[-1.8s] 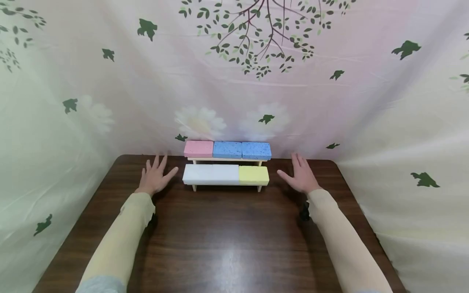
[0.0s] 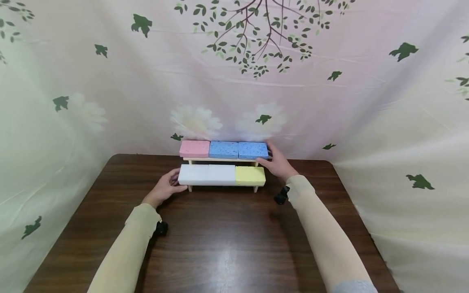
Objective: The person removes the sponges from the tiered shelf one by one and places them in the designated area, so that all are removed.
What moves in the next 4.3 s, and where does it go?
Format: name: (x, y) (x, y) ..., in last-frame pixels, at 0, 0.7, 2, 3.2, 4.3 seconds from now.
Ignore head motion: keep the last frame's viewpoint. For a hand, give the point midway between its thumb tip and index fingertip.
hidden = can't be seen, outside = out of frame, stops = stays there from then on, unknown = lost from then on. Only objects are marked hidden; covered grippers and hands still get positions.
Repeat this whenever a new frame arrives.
blue sponge: (254, 150) (253, 150) (282, 155) (277, 175) (276, 178)
right hand: (265, 148) (266, 150) (295, 157) (290, 175) (289, 178)

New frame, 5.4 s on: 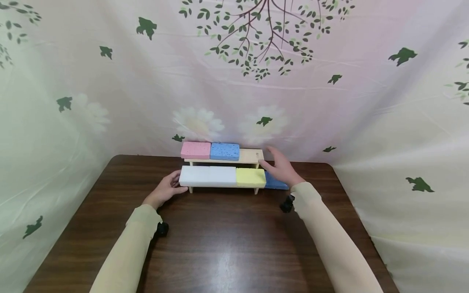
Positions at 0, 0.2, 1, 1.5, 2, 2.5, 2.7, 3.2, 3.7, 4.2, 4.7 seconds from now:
blue sponge: (225, 151) (225, 151) (225, 151) (225, 151) (224, 151) (225, 151) (226, 151) (232, 152) (240, 154) (250, 155) (259, 155)
right hand: (266, 154) (259, 151) (244, 152) (241, 152) (236, 151) (236, 150) (238, 151) (244, 152) (253, 154) (263, 155) (272, 155)

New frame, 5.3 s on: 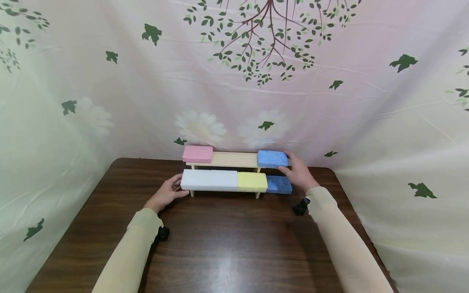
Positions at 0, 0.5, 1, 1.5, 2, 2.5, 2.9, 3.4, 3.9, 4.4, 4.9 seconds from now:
blue sponge: (273, 159) (282, 160) (294, 167) (305, 173) (309, 181) (307, 185) (306, 187) (304, 186) (305, 190) stops
right hand: (286, 159) (296, 160) (308, 166) (321, 174) (324, 182) (322, 186) (321, 189) (320, 188) (323, 188) (302, 174) (272, 164)

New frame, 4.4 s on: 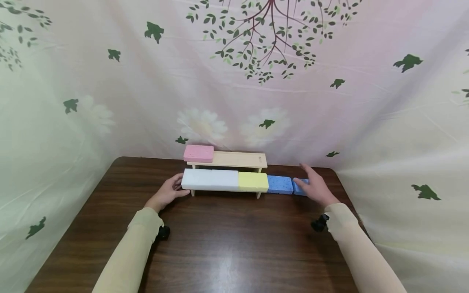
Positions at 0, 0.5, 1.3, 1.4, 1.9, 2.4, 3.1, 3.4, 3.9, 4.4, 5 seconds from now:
right hand: (303, 171) (272, 162) (243, 159) (240, 159) (227, 157) (220, 156) (211, 153) (209, 154) (209, 154) (209, 153) (215, 152)

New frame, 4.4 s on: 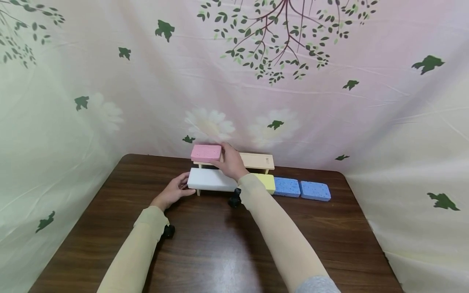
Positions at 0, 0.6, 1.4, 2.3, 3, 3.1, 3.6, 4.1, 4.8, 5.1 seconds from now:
pink sponge: (207, 153) (212, 153) (226, 159) (255, 168) (265, 180) (267, 182) (272, 193) (280, 206) (289, 210) (290, 208)
right hand: (216, 153) (222, 152) (240, 159) (269, 170) (279, 182) (281, 184) (286, 195) (294, 208) (303, 212) (305, 211)

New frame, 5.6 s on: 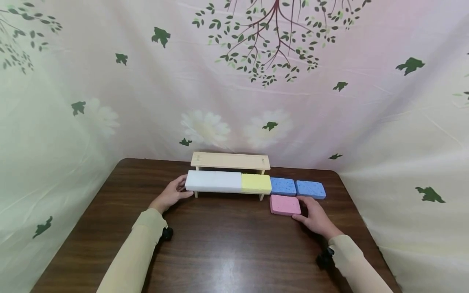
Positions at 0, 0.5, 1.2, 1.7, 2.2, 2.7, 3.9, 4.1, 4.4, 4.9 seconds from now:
right hand: (299, 208) (299, 207) (299, 205) (285, 195) (272, 187) (269, 185) (268, 183) (269, 183) (270, 185) (274, 186)

